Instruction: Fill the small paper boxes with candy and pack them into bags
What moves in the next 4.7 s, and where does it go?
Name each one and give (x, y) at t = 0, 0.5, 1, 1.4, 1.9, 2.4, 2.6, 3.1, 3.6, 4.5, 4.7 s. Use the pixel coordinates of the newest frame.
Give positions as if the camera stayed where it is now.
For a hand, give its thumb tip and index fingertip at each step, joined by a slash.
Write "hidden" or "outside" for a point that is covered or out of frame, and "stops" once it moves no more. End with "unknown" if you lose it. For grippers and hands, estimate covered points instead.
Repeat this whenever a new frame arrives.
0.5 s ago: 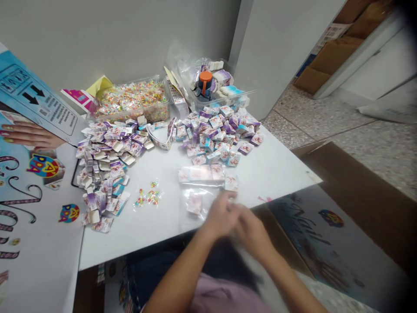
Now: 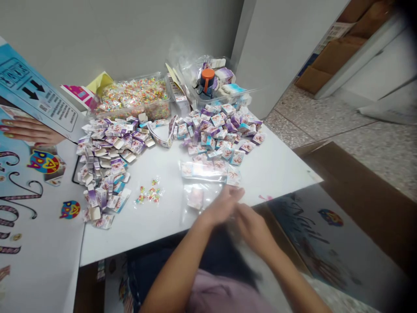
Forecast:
left hand: (242, 190)/(240, 193) (232, 187)/(227, 186) (237, 185)/(228, 183) (231, 191)/(232, 184) (229, 189)/(228, 186) (238, 195)/(236, 208) (234, 187)/(239, 198) (238, 183)/(239, 189) (235, 181)/(238, 183) (233, 192)/(230, 183) (233, 195)/(233, 183)
right hand: (238, 214)/(230, 209) (239, 203)/(240, 201) (236, 201)/(233, 204) (241, 203)/(238, 207) (232, 207)/(234, 219) (234, 211)/(234, 220) (235, 211)/(233, 219) (236, 210)/(236, 219) (236, 212)/(238, 221) (239, 210)/(241, 219) (241, 208)/(241, 216)

